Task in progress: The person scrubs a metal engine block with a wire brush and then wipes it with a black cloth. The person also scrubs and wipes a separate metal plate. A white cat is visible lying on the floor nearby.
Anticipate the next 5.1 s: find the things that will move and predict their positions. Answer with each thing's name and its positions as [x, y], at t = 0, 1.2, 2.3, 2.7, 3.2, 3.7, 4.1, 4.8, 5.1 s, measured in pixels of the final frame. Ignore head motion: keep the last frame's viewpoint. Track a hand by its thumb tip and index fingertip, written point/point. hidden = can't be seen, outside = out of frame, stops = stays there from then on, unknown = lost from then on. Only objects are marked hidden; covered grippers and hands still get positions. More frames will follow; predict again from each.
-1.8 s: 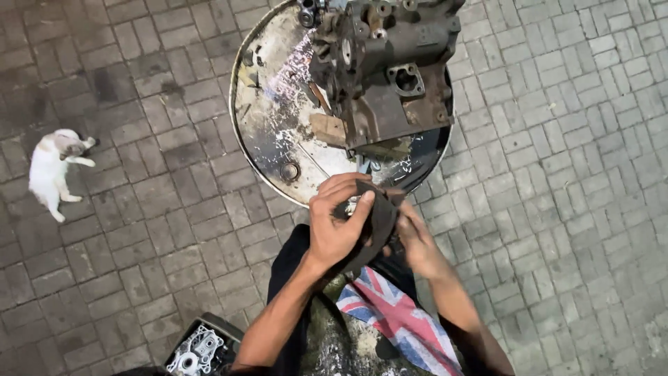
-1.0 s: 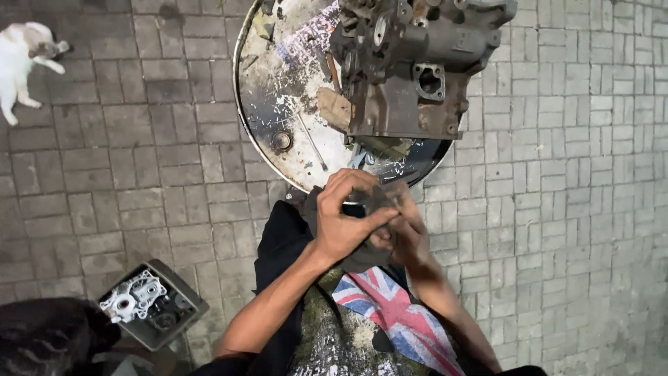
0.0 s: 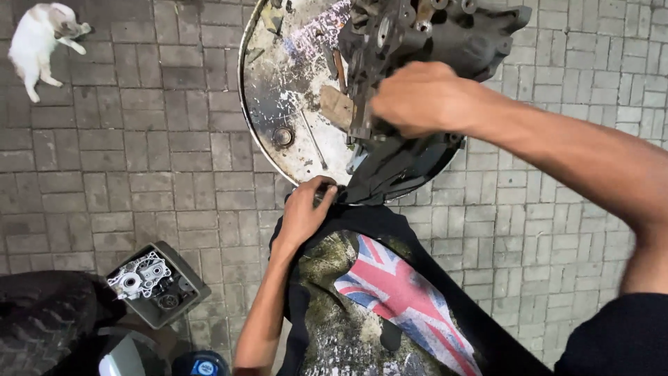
black cloth: [391, 167] [394, 158] [372, 210] [391, 212] [380, 205] [362, 196] [353, 182] [368, 199] [374, 192]
dark metal shaft: hidden hidden hidden hidden hidden [380, 186] [398, 191] [397, 182] [401, 180]
left hand: [335, 188]/[335, 189] [341, 173]/[344, 176] [358, 180]/[362, 186] [373, 199]/[363, 206] [357, 179]/[357, 187] [323, 138]/[333, 148] [325, 109]/[337, 123] [353, 182]/[353, 181] [359, 186]/[349, 199]
right hand: [417, 97]/[422, 121] [416, 134]/[403, 105] [383, 214]/[373, 212] [420, 206]/[405, 204] [402, 193]/[399, 191] [384, 210]/[380, 195] [377, 195]/[356, 186] [384, 180]/[372, 176] [381, 173]/[374, 174]

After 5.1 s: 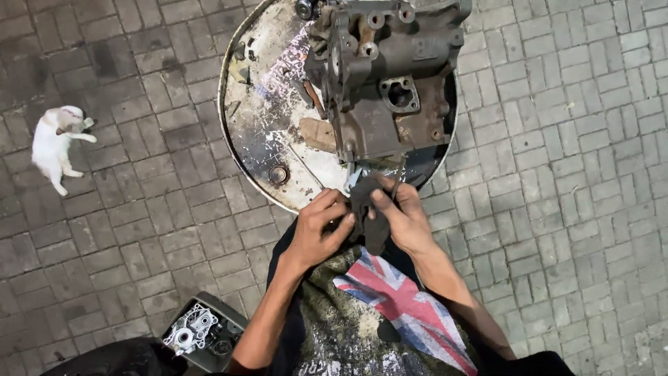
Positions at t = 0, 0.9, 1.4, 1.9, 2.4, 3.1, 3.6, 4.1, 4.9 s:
black cloth: [369, 212] [357, 214] [351, 213] [360, 219] [366, 222] [353, 220] [359, 204] [361, 199] [377, 203]
dark metal shaft: [394, 193] [378, 191] [354, 213] hidden hidden [371, 211] hidden hidden hidden
left hand: [353, 211]/[348, 225] [324, 199]/[328, 205] [331, 197]/[335, 205] [367, 234]/[360, 231] [365, 225]/[357, 199] [362, 216]/[362, 207] [370, 203]/[376, 197] [367, 186]/[383, 194] [377, 192]/[392, 164]
right hand: [372, 192]/[366, 194] [363, 203]/[359, 224] [378, 225]/[366, 228] [386, 229]/[373, 187] [365, 242]/[369, 213] [374, 222]/[370, 175] [375, 214]/[362, 189] [374, 201]/[373, 196] [370, 220]/[360, 193]

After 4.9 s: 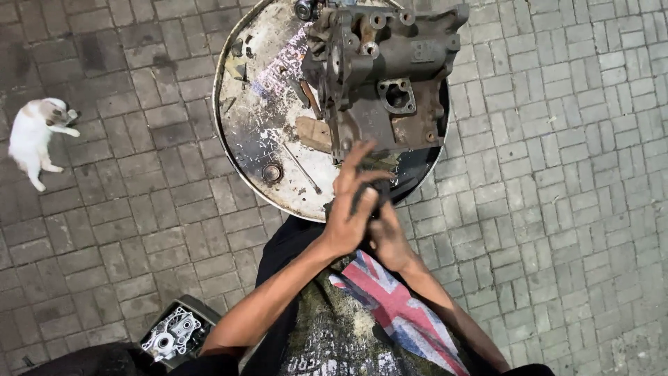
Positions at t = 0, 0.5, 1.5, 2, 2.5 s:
black cloth: [374, 201] [378, 205] [361, 200] [364, 192] [364, 188]
left hand: [375, 188]/[390, 161] [379, 227]/[384, 176] [363, 190]/[377, 184] [369, 185]/[384, 169] [371, 195]/[362, 154]
right hand: [366, 218]/[355, 192] [363, 206]/[371, 215] [363, 203]/[358, 213] [378, 202]/[392, 166] [353, 220]/[362, 176]

